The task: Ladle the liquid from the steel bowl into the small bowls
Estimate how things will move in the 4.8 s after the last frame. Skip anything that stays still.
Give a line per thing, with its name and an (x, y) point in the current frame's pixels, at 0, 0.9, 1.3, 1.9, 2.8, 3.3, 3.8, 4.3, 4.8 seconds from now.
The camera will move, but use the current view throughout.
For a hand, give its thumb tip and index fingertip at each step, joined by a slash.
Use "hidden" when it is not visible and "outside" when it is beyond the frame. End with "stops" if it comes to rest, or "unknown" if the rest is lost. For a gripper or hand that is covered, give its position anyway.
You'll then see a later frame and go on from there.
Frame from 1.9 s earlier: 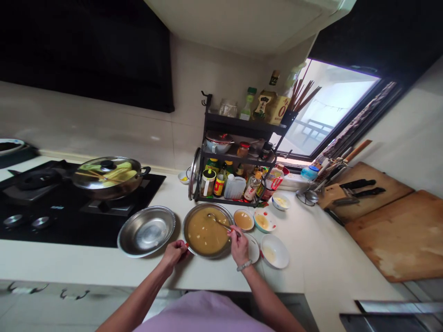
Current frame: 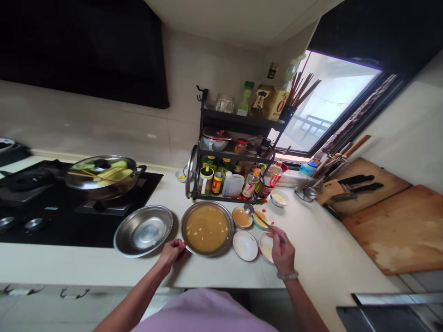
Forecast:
steel ladle with dark handle: (263, 220) (228, 227) (239, 229) (280, 224) (221, 229) (230, 231) (249, 229) (284, 226) (256, 224)
right hand: (273, 234)/(270, 228) (247, 226)/(245, 227) (258, 229)/(258, 231) (299, 227)/(300, 232) (232, 238)/(227, 234) (250, 230)/(249, 231) (269, 231)/(269, 232) (300, 230)/(300, 232) (268, 236)/(265, 230)

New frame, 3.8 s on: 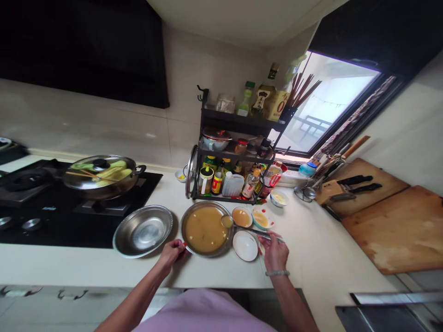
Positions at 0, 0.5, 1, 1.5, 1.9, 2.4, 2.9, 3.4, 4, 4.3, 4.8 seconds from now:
steel ladle with dark handle: (249, 230) (284, 226) (256, 224) (216, 233) (230, 230) (241, 231) (267, 225) (277, 225) (221, 231) (226, 231) (253, 229)
right hand: (269, 231)/(269, 233) (300, 230)/(300, 232) (268, 236)/(265, 230) (229, 236)/(225, 233) (250, 231)/(247, 231) (260, 232)/(260, 233) (286, 230)/(287, 232) (282, 236)/(281, 231) (233, 239)/(229, 235) (244, 230)/(243, 230) (272, 230)/(272, 232)

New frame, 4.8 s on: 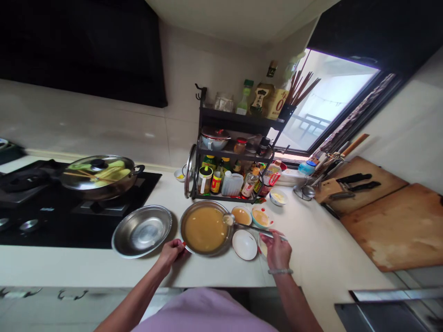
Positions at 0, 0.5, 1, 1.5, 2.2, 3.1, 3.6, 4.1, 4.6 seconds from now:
steel ladle with dark handle: (252, 228) (281, 224) (244, 226) (227, 232) (253, 226) (250, 223) (229, 232) (246, 231) (280, 225)
right hand: (271, 229)/(272, 231) (294, 229)/(293, 229) (258, 235)/(253, 230) (243, 232)/(241, 231) (271, 229)/(272, 230) (262, 235)/(259, 229) (245, 233)/(242, 232) (265, 232)/(264, 233) (296, 229)/(295, 231)

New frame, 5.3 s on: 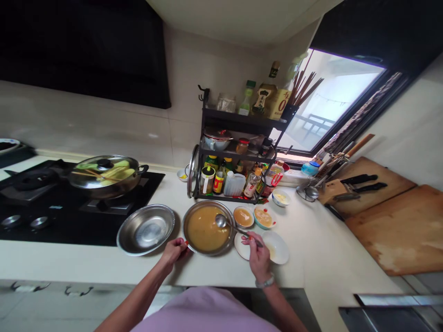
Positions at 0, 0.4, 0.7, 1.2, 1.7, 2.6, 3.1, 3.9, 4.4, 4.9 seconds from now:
steel ladle with dark handle: (237, 229) (233, 235) (241, 232) (261, 224) (280, 223) (230, 229) (240, 229) (282, 223) (238, 227) (235, 230)
right hand: (252, 238)/(247, 234) (251, 233)/(248, 234) (259, 232)/(259, 233) (280, 228)/(280, 229) (289, 231)/(288, 227) (247, 230)/(244, 229) (260, 229)/(259, 231) (293, 231)/(291, 228) (253, 234)/(247, 230) (255, 230)/(253, 230)

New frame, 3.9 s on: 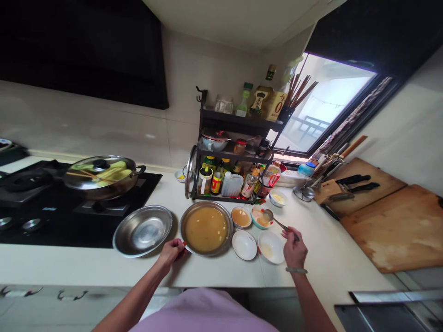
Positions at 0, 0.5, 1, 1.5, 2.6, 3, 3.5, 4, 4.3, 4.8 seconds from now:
steel ladle with dark handle: (279, 223) (235, 227) (233, 231) (248, 229) (255, 224) (219, 231) (231, 230) (251, 227) (279, 225) (270, 220)
right hand: (290, 231)/(288, 228) (250, 234)/(245, 231) (252, 230)/(250, 230) (267, 229)/(266, 230) (269, 234)/(264, 229) (230, 238)/(224, 235) (250, 230)/(248, 229) (271, 228)/(271, 228) (296, 227)/(296, 230) (278, 232)/(274, 226)

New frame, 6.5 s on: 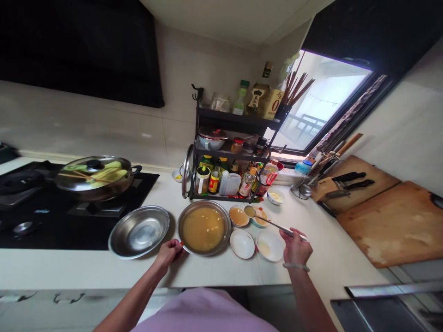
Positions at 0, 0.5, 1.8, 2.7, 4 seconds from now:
steel ladle with dark handle: (273, 223) (275, 221) (245, 244) (282, 258) (230, 250)
left hand: (187, 243)/(178, 248) (187, 243)/(179, 248) (186, 245)/(178, 248) (189, 250)/(183, 252) (191, 251)/(185, 255)
right hand: (292, 227)/(293, 230) (280, 236)/(278, 229) (267, 250)/(267, 251) (286, 281)/(287, 273) (249, 257)/(250, 258)

